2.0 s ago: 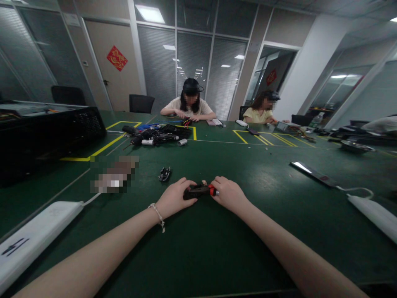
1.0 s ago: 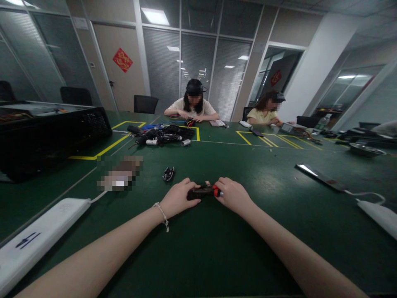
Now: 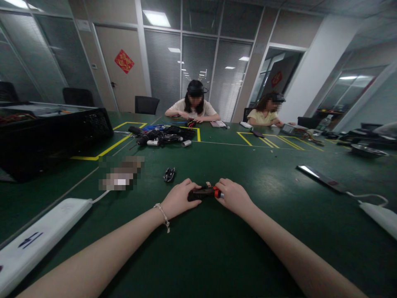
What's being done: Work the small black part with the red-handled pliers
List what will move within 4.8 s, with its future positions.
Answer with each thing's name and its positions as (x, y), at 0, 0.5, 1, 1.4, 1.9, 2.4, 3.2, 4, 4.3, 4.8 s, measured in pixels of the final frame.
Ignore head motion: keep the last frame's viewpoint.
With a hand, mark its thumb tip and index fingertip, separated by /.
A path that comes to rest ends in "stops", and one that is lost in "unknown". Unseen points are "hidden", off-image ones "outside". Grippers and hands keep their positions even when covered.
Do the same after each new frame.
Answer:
red-handled pliers: (217, 192) (217, 192) (217, 192) (217, 192) (217, 192) (218, 192) (218, 191) (226, 181) stops
right hand: (218, 195)/(217, 190) (218, 195)/(217, 190) (219, 196)/(216, 189) (219, 196)/(217, 190) (219, 195)/(217, 190) (220, 195)/(218, 190) (220, 194)/(219, 190) (222, 185)/(225, 179) stops

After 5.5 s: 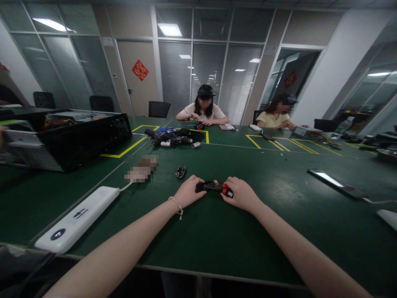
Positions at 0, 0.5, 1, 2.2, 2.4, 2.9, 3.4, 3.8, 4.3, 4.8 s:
left hand: (205, 193)/(205, 184) (208, 196)/(206, 184) (207, 194)/(207, 184) (209, 199)/(207, 184) (197, 187)/(199, 174) (133, 171)/(139, 169) (136, 170)/(141, 168) (168, 185)/(173, 175) (198, 206)/(196, 177) (206, 199)/(203, 185)

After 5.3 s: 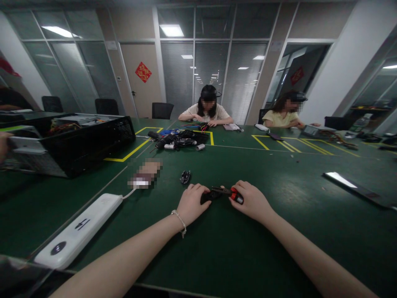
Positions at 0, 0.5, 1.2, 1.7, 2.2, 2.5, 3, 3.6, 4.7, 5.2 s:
left hand: (210, 202)/(210, 193) (210, 205)/(211, 194) (164, 181)/(170, 178) (139, 158)/(143, 160) (142, 162)/(147, 162) (143, 162)/(149, 163) (144, 164)/(150, 164) (143, 163)/(150, 164) (139, 159)/(146, 160) (166, 182)/(172, 185)

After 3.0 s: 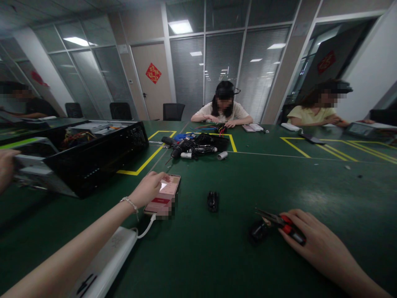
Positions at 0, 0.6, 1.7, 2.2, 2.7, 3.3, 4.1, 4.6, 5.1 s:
red-handled pliers: (285, 224) (285, 225) (285, 225) (289, 223) (307, 216) (318, 210) (302, 221) (296, 228) (290, 234)
left hand: (162, 182)/(169, 181) (161, 181)/(168, 181) (156, 178)/(164, 178) (196, 220)/(203, 223) (237, 215)/(242, 204) (246, 224)/(246, 214) (268, 254)/(256, 220) (265, 248)/(258, 224) (264, 246)/(259, 227)
right hand: (283, 232)/(282, 218) (283, 233)/(281, 218) (283, 233)/(282, 218) (288, 231)/(286, 219) (303, 223)/(298, 214) (316, 217)/(301, 204) (301, 227)/(292, 215) (299, 235)/(286, 216) (296, 240)/(286, 226)

